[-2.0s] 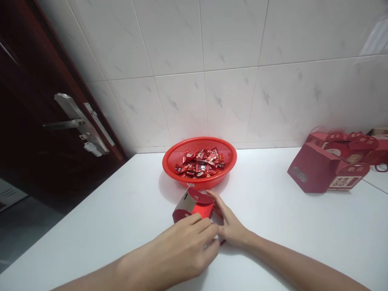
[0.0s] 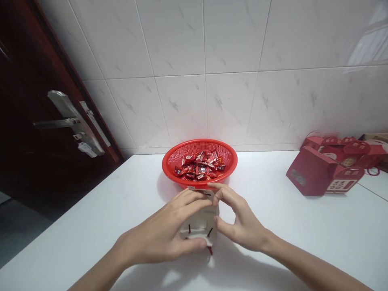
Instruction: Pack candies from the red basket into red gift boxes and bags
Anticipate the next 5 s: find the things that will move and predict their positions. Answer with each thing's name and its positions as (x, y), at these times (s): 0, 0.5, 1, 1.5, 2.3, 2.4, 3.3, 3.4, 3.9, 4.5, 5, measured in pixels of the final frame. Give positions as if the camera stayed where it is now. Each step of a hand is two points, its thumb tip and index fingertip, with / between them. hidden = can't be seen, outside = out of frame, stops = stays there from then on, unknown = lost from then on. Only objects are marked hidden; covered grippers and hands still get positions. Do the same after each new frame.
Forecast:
handful of red wrapped candies: hidden hidden hidden hidden (210, 150) (211, 149) (217, 149) stops
left hand: (204, 239)/(220, 207) (205, 257)/(215, 199) (191, 164)/(195, 166) (201, 149)/(200, 154) (205, 146)/(202, 151) (205, 147)/(202, 153) (197, 158)/(204, 157) (197, 163)/(205, 165) (195, 171)/(205, 169) (195, 175)/(204, 173) (203, 169)/(197, 166)
right hand: (216, 218)/(214, 210) (222, 204)/(213, 192) (215, 152)/(215, 154) (212, 151)/(212, 150) (206, 150)/(214, 153) (207, 149)/(215, 152) (213, 150)/(217, 149) stops

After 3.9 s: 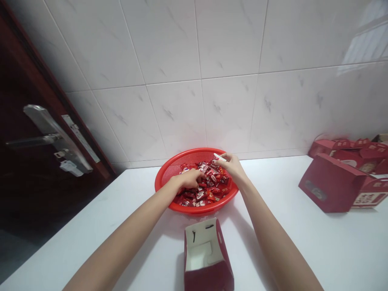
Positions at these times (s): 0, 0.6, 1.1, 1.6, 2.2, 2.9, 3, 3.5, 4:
left hand: (196, 187)/(207, 183) (195, 191)/(206, 188) (205, 184)/(197, 181) (208, 169)/(209, 165) (207, 165)/(208, 162) (193, 174)/(196, 178) (191, 178)/(194, 182) (194, 194)/(194, 187) (208, 166)/(201, 169)

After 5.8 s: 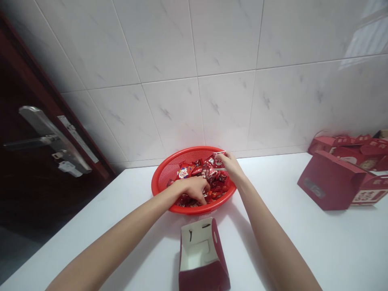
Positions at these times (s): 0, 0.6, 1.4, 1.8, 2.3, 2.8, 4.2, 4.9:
left hand: (204, 205)/(207, 197) (195, 171)/(201, 170) (203, 161)/(202, 166) (207, 158)/(206, 161) (207, 160)/(205, 164) (205, 201)/(208, 193) (191, 203)/(198, 194) (200, 174)/(204, 164)
right hand: (216, 155)/(216, 156) (215, 155)/(215, 156) (214, 155)/(214, 157) (209, 157)/(210, 158) (206, 165)/(211, 160) (211, 162)/(214, 156) stops

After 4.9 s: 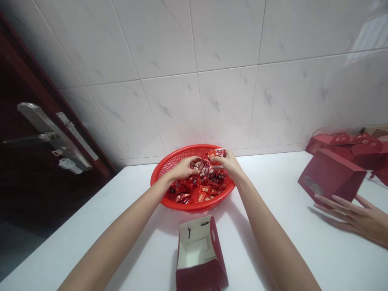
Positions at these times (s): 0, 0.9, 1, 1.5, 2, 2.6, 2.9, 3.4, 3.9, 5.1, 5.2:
handful of red wrapped candies: (217, 156) (217, 156) (217, 156) (217, 156) (217, 156) (215, 156) (215, 156) (216, 156) (215, 157) (210, 159) (209, 160)
left hand: (200, 172)/(203, 162) (193, 206)/(191, 199) (193, 208)/(188, 198) (193, 194)/(193, 192) (206, 173)/(206, 171) (203, 159)/(201, 162) (202, 155)/(197, 159) (198, 157)/(195, 156) (201, 167)/(200, 160) (203, 160)/(202, 151) (203, 161)/(203, 151)
right hand: (211, 158)/(214, 153) (210, 158)/(214, 153) (211, 158)/(214, 153) (210, 158)/(214, 153) (211, 157)/(214, 152) (209, 157)/(211, 153) (209, 156)/(212, 152) (209, 156)/(212, 153) (208, 157)/(211, 153) (204, 164)/(203, 155) (203, 165)/(202, 156)

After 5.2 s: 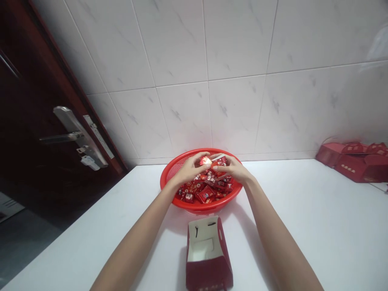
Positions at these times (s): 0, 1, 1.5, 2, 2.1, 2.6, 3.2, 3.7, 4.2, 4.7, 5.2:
red plastic basket of candies: (202, 180) (202, 181) (203, 183) (204, 183) (204, 184) (206, 183) (209, 185) (209, 186) (212, 181) (208, 169) (207, 170)
handful of red wrapped candies: (217, 163) (211, 179) (213, 185) (218, 185) (218, 184) (223, 179) (223, 175) (222, 183) (221, 188) (217, 167) (223, 160)
left hand: (212, 164)/(212, 155) (212, 185)/(210, 167) (212, 193)/(211, 177) (212, 195)/(209, 174) (212, 196)/(208, 173) (212, 193)/(209, 170) (209, 196)/(206, 208) (214, 208)/(211, 210) (215, 210)/(213, 203) (211, 186)/(210, 190) (210, 185)/(210, 190)
right hand: (212, 168)/(211, 159) (214, 190)/(209, 181) (216, 198)/(210, 188) (217, 196)/(213, 186) (218, 195)/(214, 185) (219, 184)/(220, 174) (216, 178)/(219, 167) (218, 187)/(219, 176) (218, 191)/(218, 182) (215, 173)/(215, 165) (217, 162)/(221, 154)

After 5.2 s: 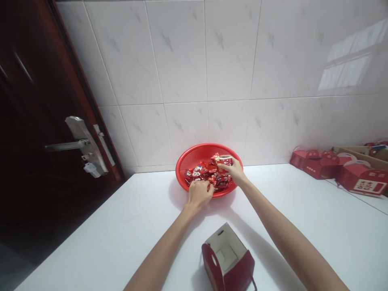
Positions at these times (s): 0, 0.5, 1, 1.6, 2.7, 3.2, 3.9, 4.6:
small red gift box with cord handles: (227, 259) (227, 259) (229, 260) (226, 227) (225, 226) (224, 227) (225, 228) (220, 225)
red plastic basket of candies: (209, 171) (215, 178) stops
handful of red wrapped candies: (222, 162) (233, 168) (235, 169) (227, 208) (234, 213) (224, 221) stops
left hand: (211, 184)/(211, 190) (214, 184)/(217, 189) (217, 238)/(219, 246) (217, 222)/(218, 221) (214, 235)/(222, 209) (216, 235)/(221, 210) (216, 236)/(221, 202) (203, 228)/(220, 206)
right hand: (217, 164)/(219, 159) (227, 171)/(227, 165) (228, 173)/(228, 165) (226, 219)/(216, 208) (240, 213)/(234, 215) (228, 213)/(229, 209) (225, 205)/(231, 201) (226, 213)/(226, 207)

